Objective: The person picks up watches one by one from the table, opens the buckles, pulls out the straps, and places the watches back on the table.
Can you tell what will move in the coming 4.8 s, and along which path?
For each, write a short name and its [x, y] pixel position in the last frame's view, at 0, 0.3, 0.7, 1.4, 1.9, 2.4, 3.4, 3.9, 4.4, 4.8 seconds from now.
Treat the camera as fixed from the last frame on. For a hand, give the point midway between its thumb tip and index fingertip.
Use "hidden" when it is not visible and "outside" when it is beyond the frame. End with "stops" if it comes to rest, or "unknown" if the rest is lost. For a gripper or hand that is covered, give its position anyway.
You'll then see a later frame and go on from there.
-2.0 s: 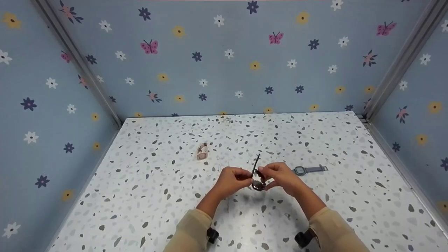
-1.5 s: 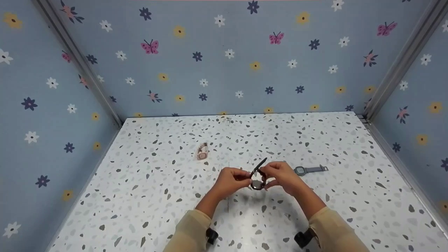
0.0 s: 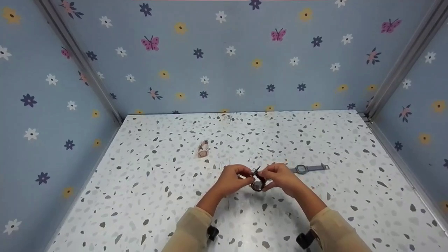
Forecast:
black-strap wristwatch: [258, 183] [258, 183] [259, 181] [261, 179] [260, 178] [262, 175] [270, 160] [278, 159] [284, 158] [287, 161]
left hand: [250, 174] [250, 173] [248, 171] [243, 168] [240, 164] [239, 163] [237, 155] [242, 154] [249, 156] [253, 160]
right hand: [253, 173] [255, 172] [259, 170] [262, 165] [267, 159] [271, 159] [288, 154] [295, 150] [302, 148] [304, 149]

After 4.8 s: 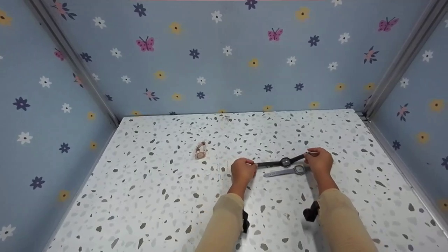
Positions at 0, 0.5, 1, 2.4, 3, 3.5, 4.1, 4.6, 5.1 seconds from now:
pale pink wristwatch: [201, 151] [201, 151] [201, 151] [201, 151] [201, 151] [201, 150] [205, 153] [211, 160] [223, 164]
left hand: [251, 161] [250, 162] [241, 162] [201, 158] [196, 152] [199, 152] [200, 158] [204, 163] [214, 169]
right hand: [302, 149] [302, 151] [297, 152] [239, 163] [230, 163] [230, 160] [229, 157] [226, 157] [229, 158]

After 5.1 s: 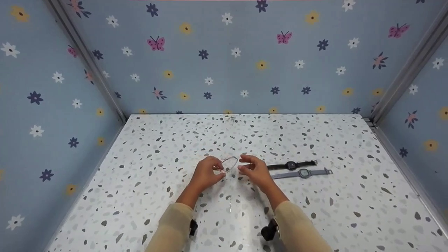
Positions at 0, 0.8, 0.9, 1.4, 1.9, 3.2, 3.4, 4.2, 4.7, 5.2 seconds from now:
pale pink wristwatch: [229, 165] [246, 168] [248, 169] [252, 171] [255, 173] [258, 175] stops
left hand: [219, 169] [238, 173] [240, 173] [242, 166] [247, 171] [252, 169] [251, 170] stops
right hand: [235, 158] [248, 159] [251, 159] [254, 162] [256, 166] [258, 169] [259, 169] [260, 169] [262, 171] [257, 172]

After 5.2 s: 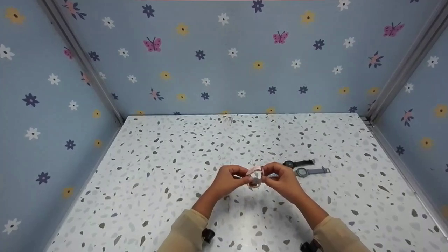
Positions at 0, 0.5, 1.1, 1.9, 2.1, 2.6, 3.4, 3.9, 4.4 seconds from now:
right hand: [255, 171] [257, 173] [259, 168] [256, 172] [259, 169] [262, 166] [263, 166] [259, 166] [261, 163]

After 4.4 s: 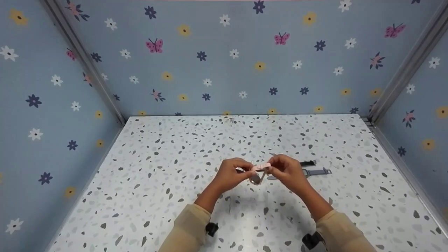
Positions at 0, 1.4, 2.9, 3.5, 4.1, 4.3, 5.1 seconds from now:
right hand: [262, 164] [264, 162] [270, 159] [269, 158] [264, 160] stops

